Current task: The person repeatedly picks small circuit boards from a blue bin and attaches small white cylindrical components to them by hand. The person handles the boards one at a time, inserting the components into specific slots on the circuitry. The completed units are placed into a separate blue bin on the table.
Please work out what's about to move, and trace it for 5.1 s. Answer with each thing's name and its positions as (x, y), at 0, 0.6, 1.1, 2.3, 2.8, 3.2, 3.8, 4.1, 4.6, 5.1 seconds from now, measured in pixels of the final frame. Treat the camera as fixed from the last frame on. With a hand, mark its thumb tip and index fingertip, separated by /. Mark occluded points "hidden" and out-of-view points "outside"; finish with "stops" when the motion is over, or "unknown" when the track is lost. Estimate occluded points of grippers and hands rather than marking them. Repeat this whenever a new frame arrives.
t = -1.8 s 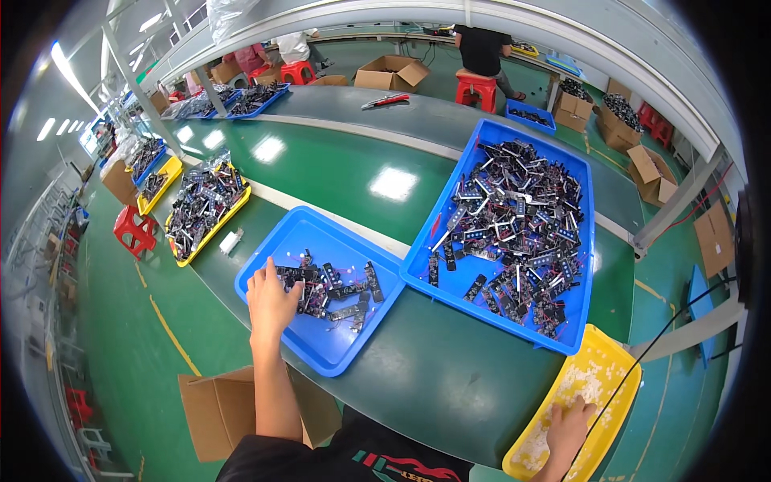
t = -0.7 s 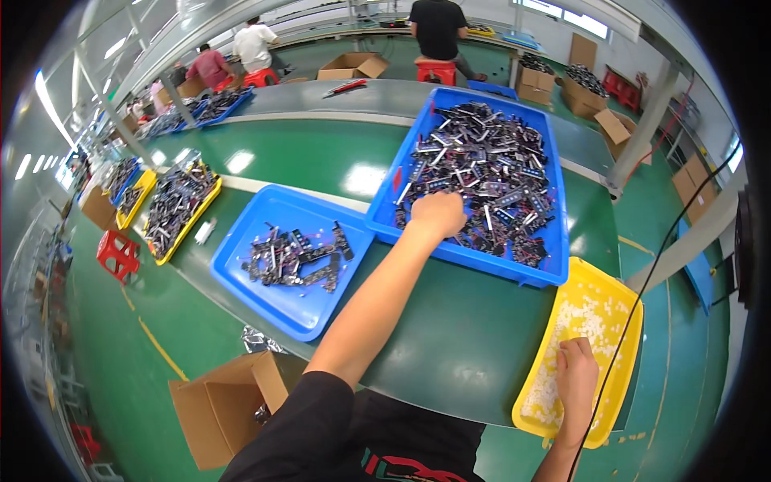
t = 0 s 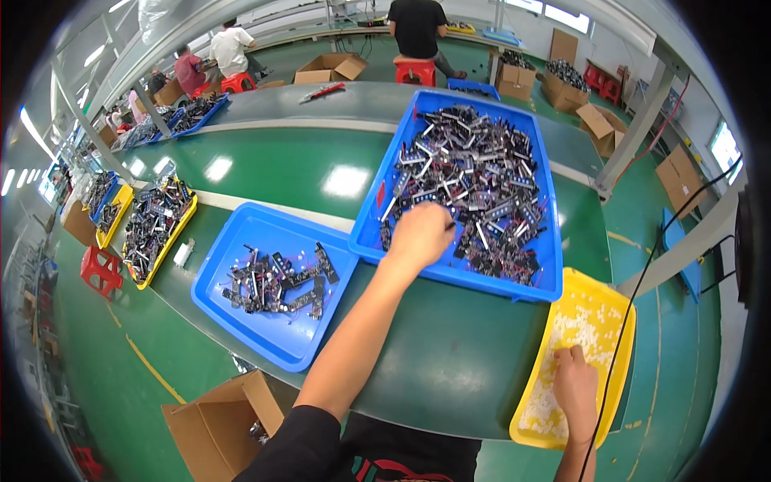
black circuit board with wires: (448, 225) (479, 289) (480, 322) (484, 327) (480, 306) (365, 212) hidden hidden hidden hidden
black circuit board with wires: hidden (396, 207) (396, 207) (396, 207) (396, 207) (396, 207) (396, 207) (411, 227) (439, 266) (466, 307)
small white cylindrical cap: hidden hidden (524, 331) (521, 336) (506, 328) hidden hidden hidden hidden hidden
left hand: (449, 231)/(441, 227) (463, 293)/(466, 277) (470, 322)/(483, 314) (474, 344)/(491, 333) (459, 315)/(471, 302) (351, 231)/(358, 206) (292, 260)/(287, 247) (390, 208)/(383, 205) (404, 189)/(397, 188) (482, 304)/(487, 303)
right hand: (565, 369)/(561, 361) (560, 356)/(561, 347) (521, 339)/(523, 322) (520, 340)/(524, 324) (534, 350)/(546, 318) (568, 370)/(581, 346) (563, 369)/(567, 366) (565, 368)/(569, 368) (559, 363)/(560, 358) (557, 355)/(553, 347)

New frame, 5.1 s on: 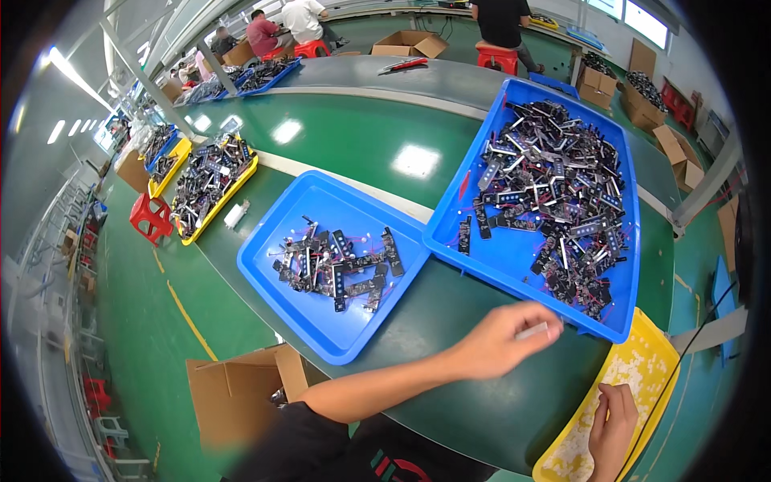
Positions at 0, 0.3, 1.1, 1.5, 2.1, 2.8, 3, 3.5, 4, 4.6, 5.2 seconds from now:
black circuit board with wires: (532, 330) (533, 354) (517, 338) (506, 339) (507, 342) (501, 396) (505, 405) (456, 324) hidden hidden hidden
black circuit board with wires: (464, 236) (464, 236) (464, 236) (464, 236) (464, 236) (464, 236) (464, 236) (464, 236) (464, 236) (463, 233) (517, 277)
small white cylindrical cap: hidden hidden hidden (543, 385) (529, 388) (531, 382) (534, 380) (481, 322) hidden hidden hidden
left hand: (551, 332)/(554, 331) (541, 351)/(550, 353) (529, 359)/(534, 346) (522, 360)/(523, 345) (522, 369)/(523, 344) (516, 383)/(521, 366) (519, 388)/(522, 374) (462, 328)/(461, 296) (362, 247)/(357, 221) (463, 212)/(466, 202) (486, 254)/(500, 244)
right hand: (602, 401)/(602, 391) (556, 403)/(552, 388) (542, 393)/(544, 382) (544, 391)/(549, 376) (530, 395)/(536, 383) (529, 389)/(538, 371) (532, 388)/(541, 373) (556, 429)/(570, 415) (612, 413)/(623, 399) (601, 418)/(608, 413) (609, 413)/(620, 403)

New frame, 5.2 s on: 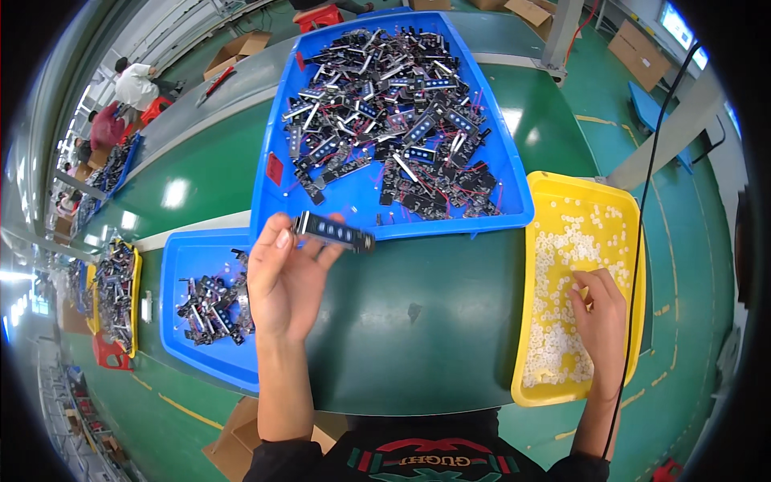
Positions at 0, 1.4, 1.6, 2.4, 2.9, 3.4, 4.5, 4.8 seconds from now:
black circuit board with wires: (335, 233) (417, 322) (416, 323) (423, 327) (434, 337) (421, 331) hidden hidden
small white cylindrical cap: hidden (452, 326) (451, 328) (456, 336) (467, 342) (454, 345) hidden hidden
left hand: (278, 236)/(287, 217) (417, 330)/(405, 279) (417, 330)/(404, 279) (429, 343)/(421, 291) (433, 350)/(430, 294) (423, 344)/(413, 289) (209, 284)/(203, 273) (209, 251)/(199, 233)
right hand: (576, 294)/(581, 278) (455, 333)/(451, 315) (454, 333)/(449, 315) (456, 337)/(460, 326) (463, 345)/(499, 321) (452, 355)/(472, 328) (553, 316)/(562, 300) (548, 322)/(554, 312)

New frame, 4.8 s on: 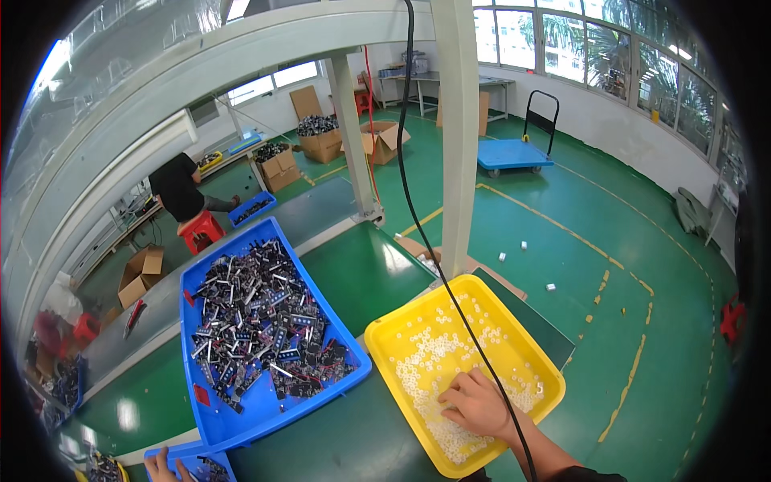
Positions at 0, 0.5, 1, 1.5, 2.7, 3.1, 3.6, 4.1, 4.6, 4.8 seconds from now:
black circuit board with wires: hidden hidden hidden hidden (315, 456) (296, 464) (308, 471) outside (179, 478) hidden
left hand: (178, 459)/(165, 448) (235, 384)/(227, 371) (274, 390)/(260, 371) (248, 377)/(242, 374) (291, 435)/(306, 428) (284, 443)/(289, 438) (288, 448)/(293, 444) (280, 466)/(287, 467) (161, 468)/(158, 471) (171, 468)/(155, 460)
right hand: (449, 410)/(446, 402) (444, 409)/(445, 405) (446, 409)/(449, 405) (450, 404)/(451, 399) (351, 480)/(342, 468) (339, 477)/(333, 466) (347, 472)/(344, 459) (352, 480)/(348, 465) (468, 408)/(460, 389) (460, 411)/(454, 398)

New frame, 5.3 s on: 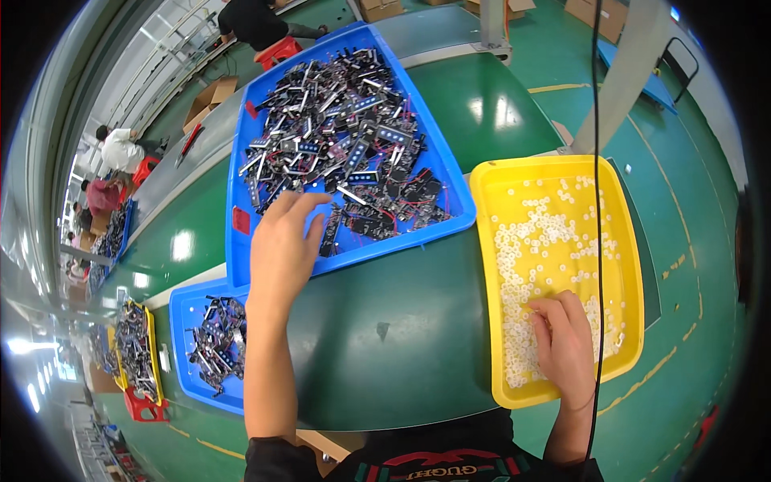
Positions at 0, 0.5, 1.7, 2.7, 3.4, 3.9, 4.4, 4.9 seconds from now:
black circuit board with wires: hidden (312, 193) (333, 314) (352, 334) (202, 328) hidden hidden hidden
black circuit board with wires: (290, 212) (290, 212) (290, 212) (290, 212) (290, 212) (290, 212) (299, 207) (307, 204)
left hand: (319, 220)/(322, 202) (329, 199)/(322, 195) (340, 316)/(331, 313) (363, 337)/(335, 329) (219, 336)/(209, 341) (201, 335)/(182, 330) (313, 216)/(298, 195) (308, 220)/(304, 197)
right hand: (540, 317)/(541, 307) (547, 312)/(551, 302) (386, 343)/(394, 336) (392, 345)/(390, 333) (478, 368)/(468, 359) (532, 327)/(536, 306) (528, 328)/(529, 316) (527, 325)/(524, 314)

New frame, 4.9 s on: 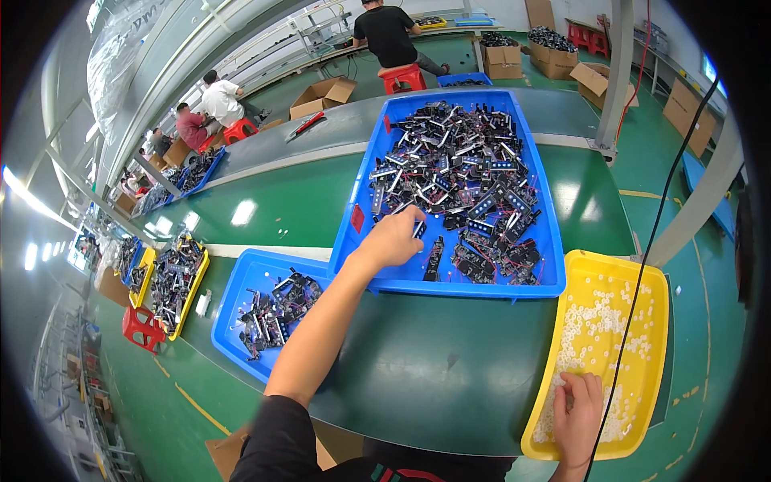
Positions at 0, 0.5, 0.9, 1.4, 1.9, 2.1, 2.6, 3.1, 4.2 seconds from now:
black circuit board with wires: (418, 228) (388, 266) (414, 306) (407, 324) (412, 325) (415, 322) (413, 341) (410, 333) (407, 344)
small white cylindrical cap: hidden hidden hidden hidden hidden hidden (459, 338) (440, 346) (452, 353)
left hand: (416, 242)/(419, 221) (386, 275)/(389, 233) (406, 310)/(413, 266) (400, 301)/(413, 293) (415, 320)/(416, 293) (413, 316)/(418, 286) (399, 325)/(415, 295) (415, 334)/(387, 309) (435, 350)/(405, 331)
right hand: (565, 391)/(567, 381) (570, 390)/(572, 378) (565, 395)/(568, 377) (586, 382)/(585, 373) (468, 379)/(468, 373) (455, 349)/(457, 340) (457, 352)/(462, 334) (426, 365)/(445, 339) (443, 360)/(464, 343)

